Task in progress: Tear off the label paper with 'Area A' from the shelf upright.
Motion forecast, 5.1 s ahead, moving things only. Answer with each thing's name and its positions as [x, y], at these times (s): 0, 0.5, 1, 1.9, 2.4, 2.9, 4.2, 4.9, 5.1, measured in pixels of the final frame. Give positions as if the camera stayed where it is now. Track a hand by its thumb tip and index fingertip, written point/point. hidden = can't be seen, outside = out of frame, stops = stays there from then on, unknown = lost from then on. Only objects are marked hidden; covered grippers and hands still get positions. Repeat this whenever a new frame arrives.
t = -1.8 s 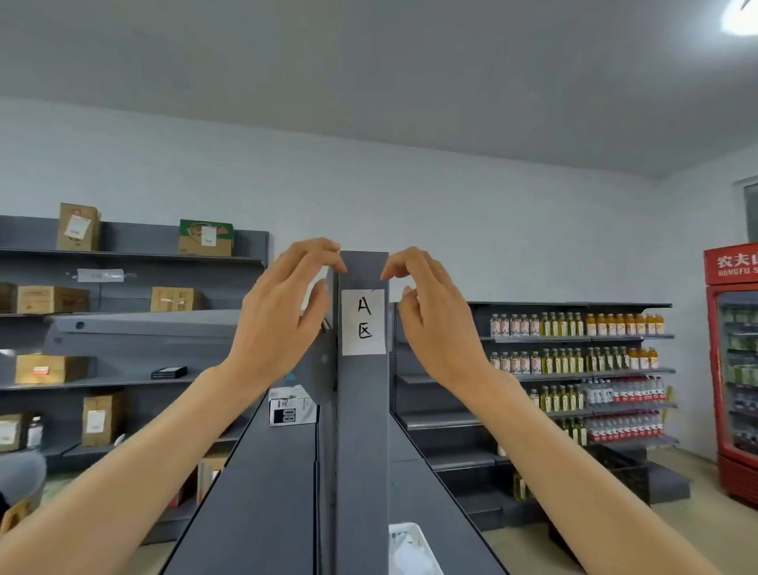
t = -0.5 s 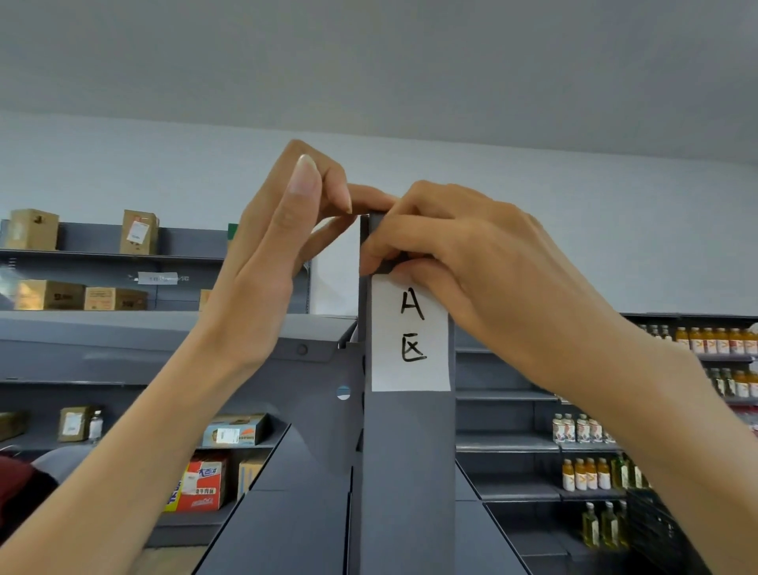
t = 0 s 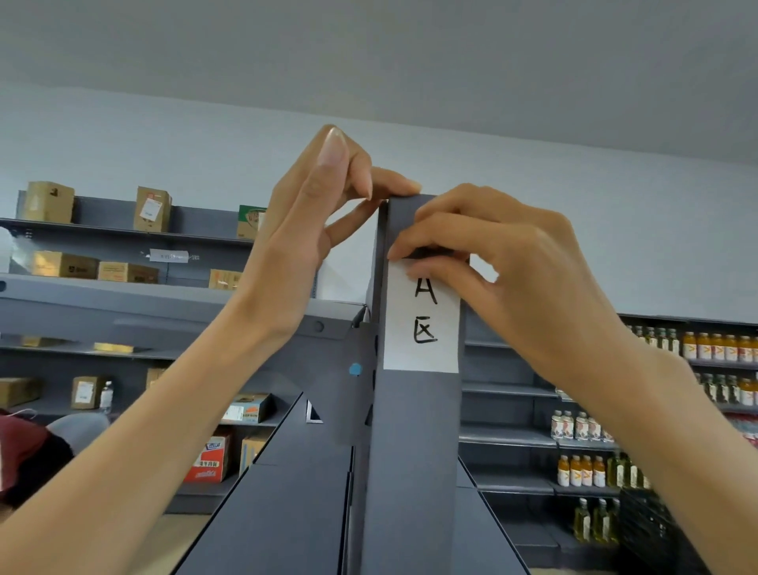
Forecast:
white paper label marked 'A区': [423, 314] [423, 314] [423, 314] [423, 314] [422, 316] [422, 316] [467, 310] [450, 344] [443, 357]
left hand: [333, 148]/[365, 198] [332, 139]/[371, 200] [330, 141]/[373, 203] [323, 151]/[368, 215] [323, 152]/[367, 216] [328, 151]/[364, 213] [382, 198]/[439, 191] [424, 356]/[451, 344] [423, 384]/[432, 354]
right hand: [421, 257]/[406, 252] [419, 248]/[404, 257] [419, 258]/[403, 251] [414, 263]/[397, 255] [396, 258]/[397, 250] [406, 250]/[400, 238] [469, 248]/[474, 254] [484, 298]/[447, 272] [465, 363]/[462, 283]

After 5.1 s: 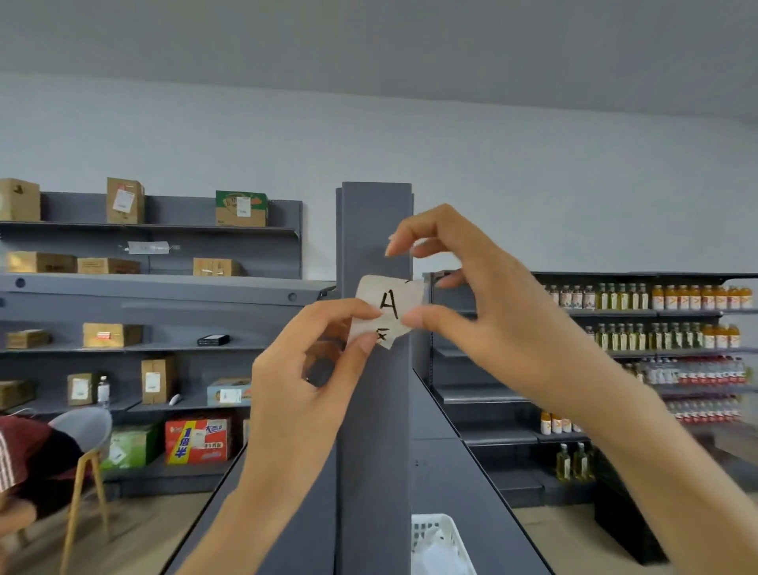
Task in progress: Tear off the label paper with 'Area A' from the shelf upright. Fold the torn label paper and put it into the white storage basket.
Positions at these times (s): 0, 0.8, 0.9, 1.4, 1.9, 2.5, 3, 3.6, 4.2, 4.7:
white paper label marked 'A区': [385, 311] [386, 373] [385, 382] [369, 348] [393, 351] [427, 375] [462, 457] hidden hidden hidden
left hand: [373, 333]/[377, 309] [382, 373]/[392, 374] [385, 379]/[400, 388] [359, 335]/[394, 343] [381, 336]/[389, 351] [414, 368]/[421, 380] [439, 479]/[470, 462] [501, 553]/[511, 507] outside/[485, 565] outside
right hand: [403, 314]/[393, 254] [406, 368]/[403, 343] [399, 371]/[401, 352] [382, 350]/[379, 342] [395, 355]/[400, 346] [406, 394]/[423, 365] [450, 459]/[469, 478] [523, 483]/[509, 507] outside/[438, 568] outside

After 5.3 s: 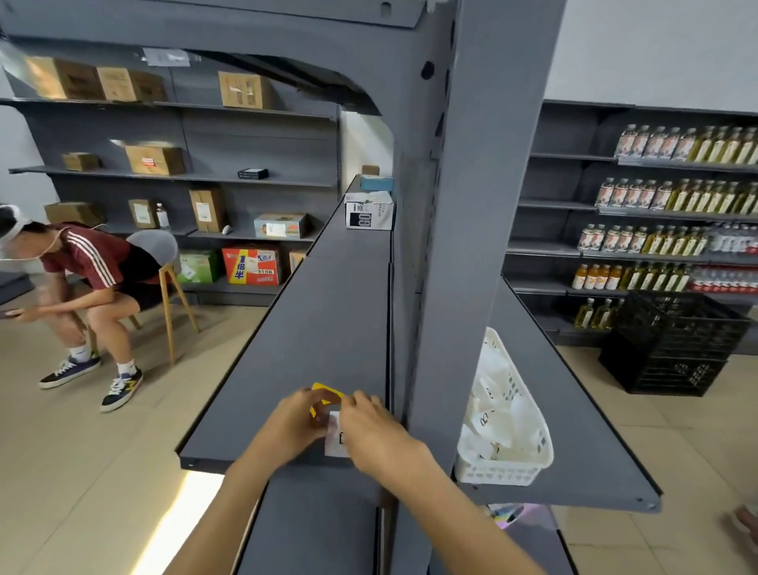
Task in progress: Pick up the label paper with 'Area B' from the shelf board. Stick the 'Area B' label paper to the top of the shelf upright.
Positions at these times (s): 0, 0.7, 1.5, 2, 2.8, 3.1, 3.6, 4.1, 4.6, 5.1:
white paper label marked 'B区': [336, 435] [343, 433] [331, 406] [335, 363] [473, 405] [527, 444] hidden hidden hidden hidden
left hand: [328, 428]/[341, 408] [342, 439]/[336, 401] [328, 394]/[327, 395] [332, 337]/[339, 314] [489, 378]/[479, 360] [548, 394]/[526, 392] [543, 414]/[524, 417] [543, 403]/[521, 399] [529, 395]/[510, 394] [524, 411]/[518, 418]
right hand: [361, 441]/[352, 408] [353, 414]/[357, 389] [344, 401]/[344, 378] [371, 342]/[364, 347] [513, 372]/[503, 391] [535, 382]/[528, 404] [541, 393]/[545, 415] [551, 396]/[541, 409] [543, 394]/[542, 415] [547, 405]/[547, 427]

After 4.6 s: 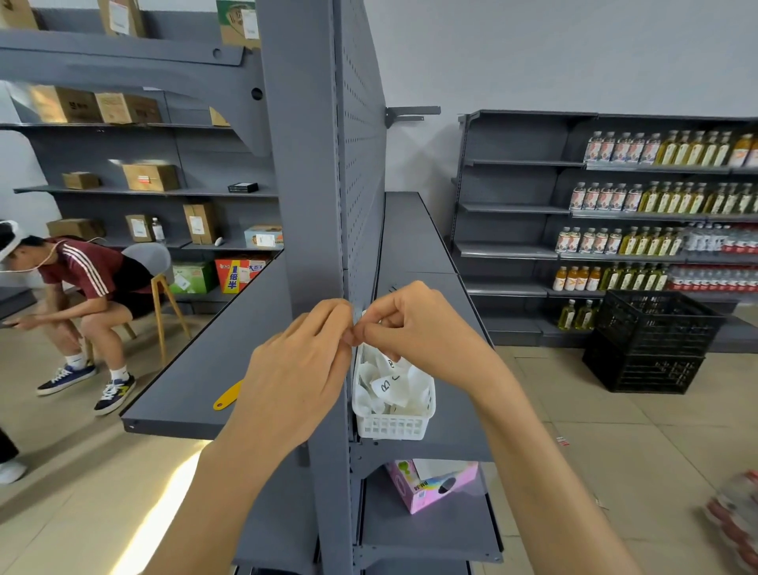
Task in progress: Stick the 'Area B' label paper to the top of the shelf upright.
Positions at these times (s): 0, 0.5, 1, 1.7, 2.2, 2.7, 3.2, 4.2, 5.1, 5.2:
white paper label marked 'B区': hidden hidden hidden hidden hidden [365, 395] [361, 406] hidden [382, 346] [381, 345]
left hand: [342, 331]/[344, 336] [352, 348]/[349, 355] [349, 345]/[352, 350] [343, 372]/[350, 363] [375, 335]/[368, 346] [397, 358]/[381, 351] [400, 375]/[384, 354] [379, 370]/[380, 373] [363, 335]/[366, 344] [363, 334]/[366, 342]
right hand: [350, 329]/[353, 347] [370, 344]/[368, 360] [371, 340]/[367, 357] [372, 347]/[378, 360] [388, 346]/[382, 361] [393, 356]/[390, 368] [394, 371]/[396, 379] [402, 369]/[393, 377] [405, 351]/[402, 362] [402, 351]/[399, 360]

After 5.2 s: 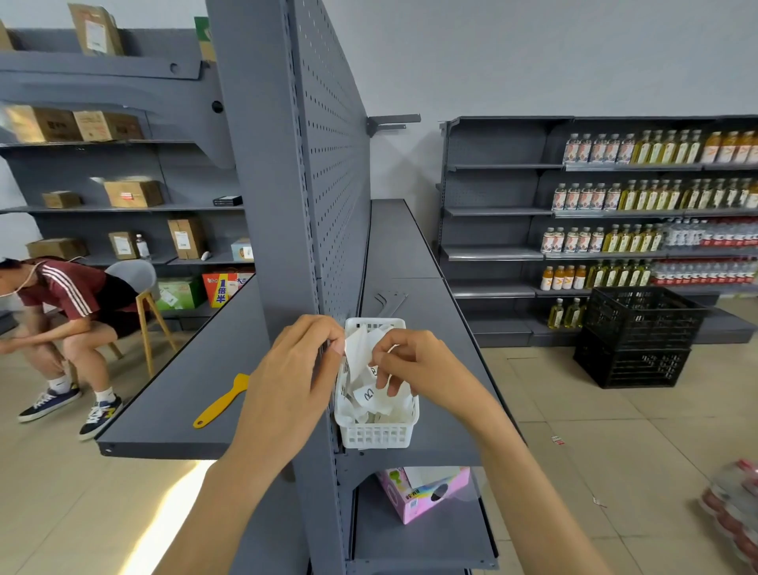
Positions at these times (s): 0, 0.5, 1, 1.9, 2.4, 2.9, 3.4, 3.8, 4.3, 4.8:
white paper label marked 'B区': [355, 353] [354, 335] [332, 336] [245, 313] [218, 246] [226, 167] [245, 71] [248, 41] [240, 34] [236, 31]
left hand: [337, 343]/[341, 351] [333, 331]/[340, 332] [302, 320]/[312, 311] [214, 292]/[226, 307] [202, 212]/[220, 226] [178, 122]/[181, 122] outside/[190, 18] outside outside [235, 56]/[191, 6]
right hand: [380, 358]/[377, 368] [376, 361]/[374, 372] [384, 328]/[382, 336] [333, 278]/[333, 277] [216, 241]/[204, 176] [239, 145]/[236, 101] [266, 13]/[258, 8] outside outside [234, 45]/outside

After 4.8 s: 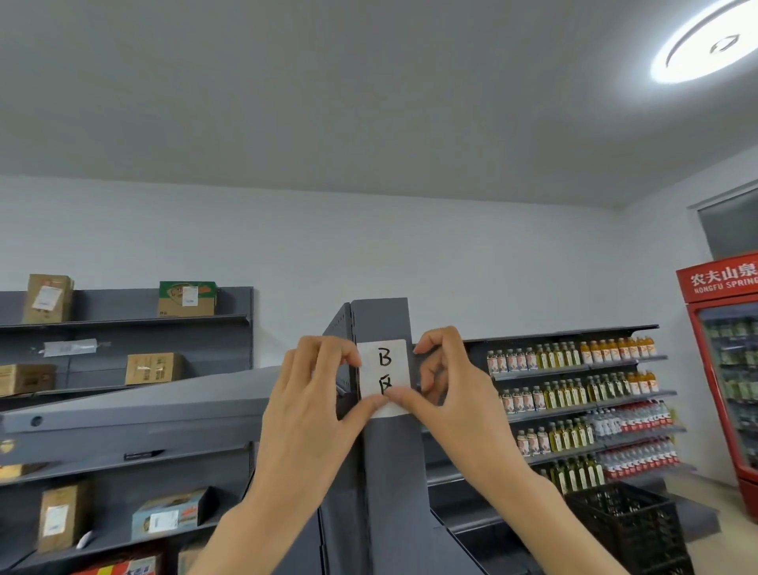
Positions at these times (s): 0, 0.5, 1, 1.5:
left hand: [388, 397]/[360, 367] [383, 409]/[371, 348] [370, 418]/[341, 352] [369, 414]/[348, 349]
right hand: [387, 390]/[418, 354] [381, 415]/[397, 342] [417, 382]/[451, 332] [436, 360]/[444, 322]

